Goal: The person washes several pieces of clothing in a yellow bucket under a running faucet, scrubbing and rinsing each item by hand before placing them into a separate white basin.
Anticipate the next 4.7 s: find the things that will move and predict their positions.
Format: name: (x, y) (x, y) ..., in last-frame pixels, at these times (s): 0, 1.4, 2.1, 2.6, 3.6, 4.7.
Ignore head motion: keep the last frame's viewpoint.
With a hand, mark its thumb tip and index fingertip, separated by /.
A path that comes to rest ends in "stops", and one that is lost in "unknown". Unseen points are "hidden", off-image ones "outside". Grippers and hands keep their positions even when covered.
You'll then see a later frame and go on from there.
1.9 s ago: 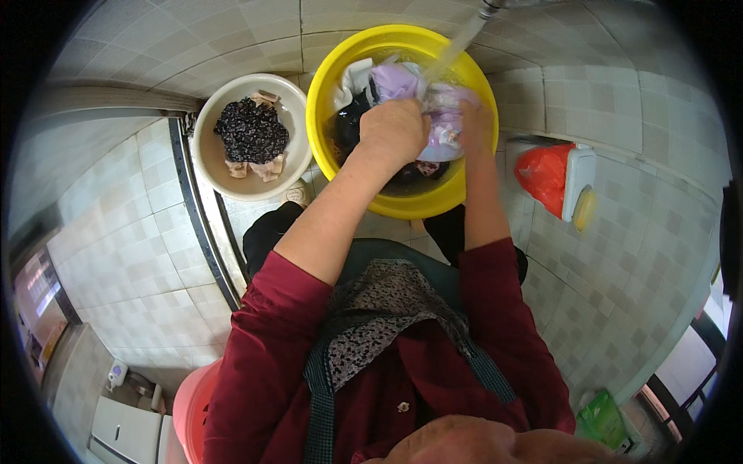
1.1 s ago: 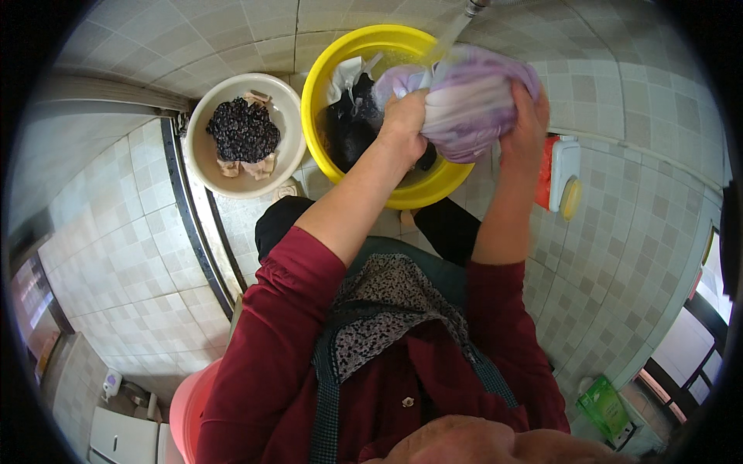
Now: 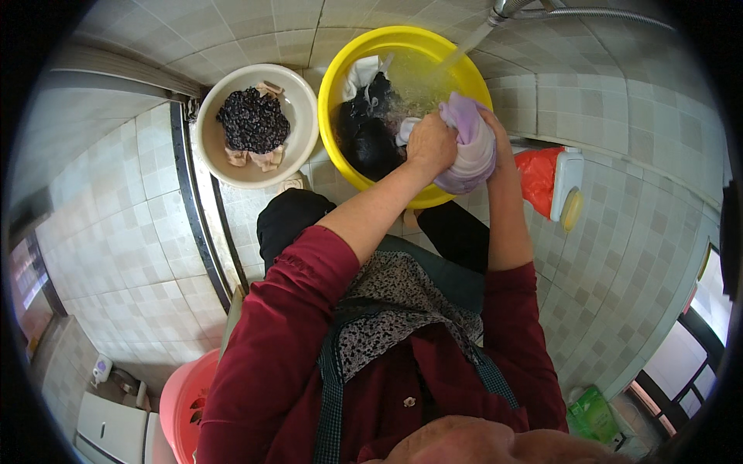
lilac printed garment: (467, 142) (244, 127) stops
red floral garment: (445, 151) (445, 151) (445, 151) (445, 151) (437, 138) (473, 105)
black garment with white lettering: (371, 130) (396, 150) (396, 152) (391, 133) (400, 138) (375, 119)
left hand: (449, 131)/(443, 123) (430, 138)/(417, 128) (397, 95)/(382, 92) (391, 101)/(377, 96) (410, 115)/(394, 112) (443, 128)/(452, 117)
right hand: (481, 108)/(465, 103) (555, 75)/(554, 62) (513, 57)/(515, 38) (379, 145)/(379, 129) (420, 124)/(422, 116) (437, 120)/(442, 93)

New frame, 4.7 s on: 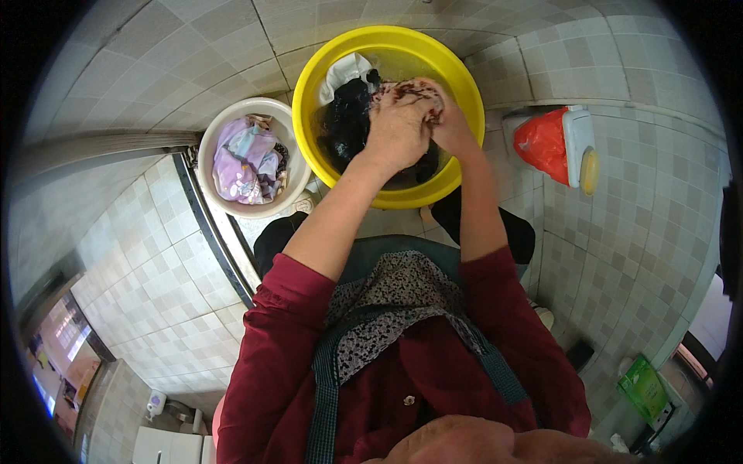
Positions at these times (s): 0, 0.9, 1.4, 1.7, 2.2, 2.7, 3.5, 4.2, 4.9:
red floral garment: (411, 99) (449, 100) (455, 111) (454, 119) (460, 107) (247, 133) (278, 149) stops
white garment: (346, 73) (346, 73) (346, 73) (346, 73) (346, 73) (356, 80) (367, 88) (369, 93) (393, 103)
black garment with white lettering: (351, 122) (351, 122) (351, 122) (351, 122) (351, 122) (358, 132) (356, 139) (350, 146) (370, 140)
left hand: (423, 120)/(430, 106) (412, 81)/(417, 75) (421, 81)/(439, 79) (431, 90)/(436, 86) (404, 74)/(441, 83) (418, 153)/(420, 150) (411, 158)/(398, 154) (410, 153)/(397, 156) (389, 83)/(404, 75)
right hand: (419, 112)/(416, 83) (505, 110)/(488, 97) (503, 91)/(467, 62) (450, 86)/(441, 68) (503, 57)/(490, 47) (247, 122)/(227, 74) (401, 121)/(404, 117) (380, 111)/(377, 103) (395, 92)/(396, 90)

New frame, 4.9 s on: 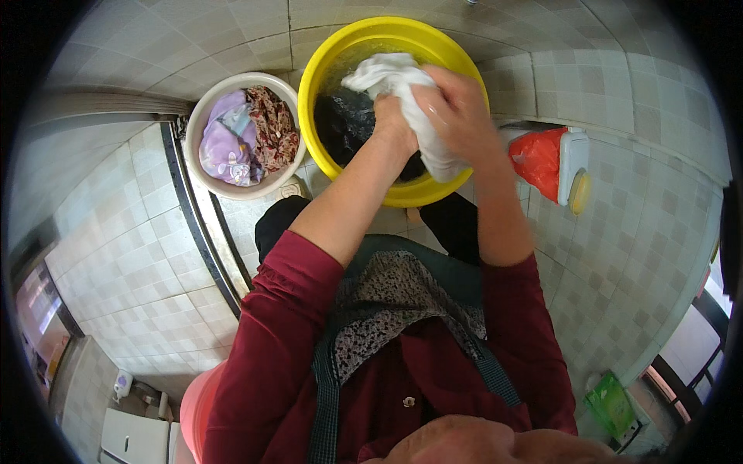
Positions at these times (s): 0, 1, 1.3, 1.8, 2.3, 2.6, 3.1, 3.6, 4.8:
white garment: (409, 99) (394, 107) (431, 110) (418, 89) (452, 77) (545, 87) (404, 77) (383, 78) (459, 80)
black garment with white lettering: (352, 128) (352, 128) (352, 128) (352, 128) (352, 128) (352, 128) (352, 128) (389, 145) (355, 118)
left hand: (404, 78)/(419, 73) (346, 66)/(353, 67) (403, 115)/(400, 66) (418, 47)/(425, 25) (370, 9)/outside (413, 36)/outside (384, 118)/(372, 98) (389, 126)/(379, 112) (406, 84)/(389, 69)
right hand: (415, 89)/(414, 86) (433, 109)/(427, 97) (459, 97)/(456, 81) (414, 131)/(419, 114) (517, 81)/(510, 62) (636, 100)/(639, 74) (397, 106)/(386, 78) (383, 102)/(388, 96) (496, 96)/(501, 83)

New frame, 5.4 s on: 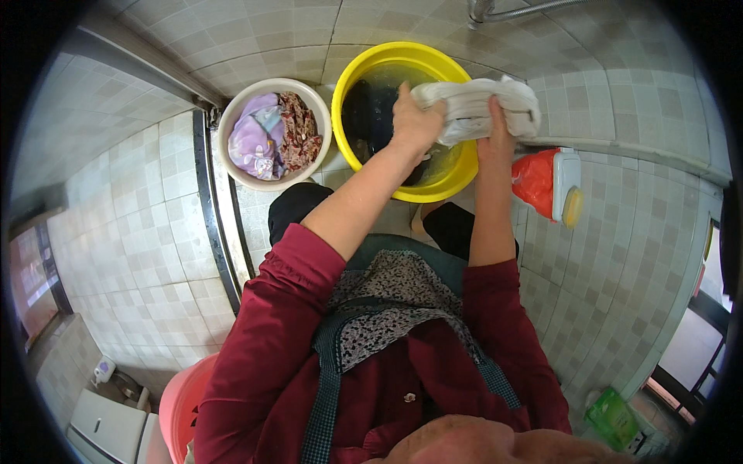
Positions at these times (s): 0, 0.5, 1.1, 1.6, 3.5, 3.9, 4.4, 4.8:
white garment: (474, 110) (473, 116) (501, 118) (455, 131) (293, 133) stops
black garment with grey trim: hidden hidden hidden (398, 123) (440, 141) (470, 140) (473, 138) (449, 121)
left hand: (446, 101)/(408, 84) (442, 84)/(455, 88) (510, 164)/(487, 94) (477, 163)/(462, 140) (383, 89)/(371, 85) (458, 102)/(448, 111) (481, 111)/(480, 116) (460, 115)/(435, 98)
right hand: (491, 100)/(499, 93) (512, 104)/(491, 94) (522, 82)/(495, 71) (429, 115)/(446, 102) (451, 133)/(454, 126) (479, 137)/(474, 130) (450, 132)/(459, 114) (485, 113)/(463, 96)

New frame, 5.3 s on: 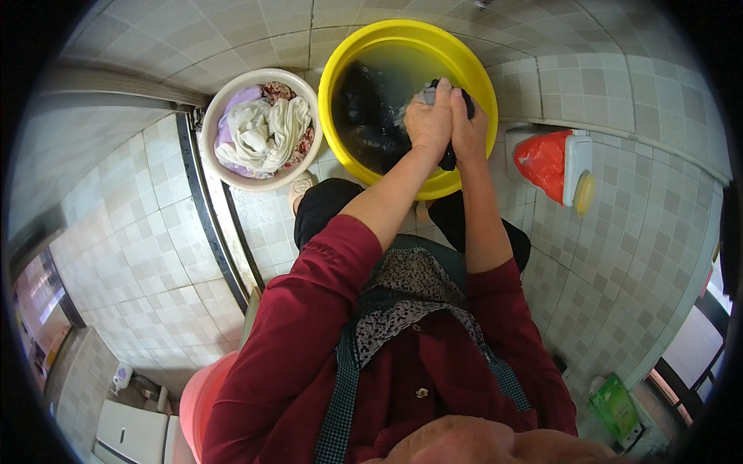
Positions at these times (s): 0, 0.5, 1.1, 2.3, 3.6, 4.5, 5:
black garment with grey trim: (448, 116) (454, 113) (262, 119) stops
black garment with white lettering: (363, 110) (363, 110) (366, 114) (404, 117) (410, 117) (481, 130) (500, 131)
left hand: (444, 84)/(437, 96) (443, 57)/(450, 70) (259, 113)/(245, 99) (374, 87)/(362, 72) (471, 114)/(454, 109) (408, 54)/(398, 53) (434, 128)/(441, 88)
right hand: (456, 91)/(450, 89) (447, 79)/(456, 64) (361, 122)/(353, 96) (413, 146)/(407, 135) (461, 147)/(452, 126) (611, 89)/(601, 72) (629, 94)/(626, 76)

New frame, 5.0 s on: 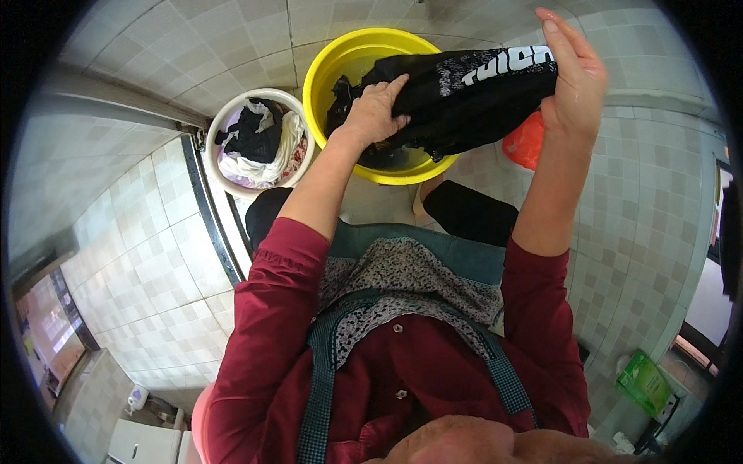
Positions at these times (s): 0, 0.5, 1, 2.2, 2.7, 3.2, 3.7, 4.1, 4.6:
black garment with white lettering: (455, 99) (394, 111) (376, 126) (405, 109) (421, 101) (374, 118) (406, 126) (473, 96) (468, 87)
left hand: (406, 116)/(406, 80) (356, 76)/(347, 70) (369, 147)/(365, 106) (371, 97)/(367, 79) (375, 96)/(375, 66) (393, 157)/(386, 146) (399, 147)/(387, 100) (440, 139)/(411, 74) (428, 73)/(408, 63)
right hand: (548, 26)/(546, 15) (434, 113)/(445, 94) (392, 143)/(392, 129) (453, 104)/(454, 96) (468, 85)/(477, 67) (390, 143)/(373, 118) (434, 116)/(426, 104) (534, 89)/(531, 68) (524, 110)/(534, 90)

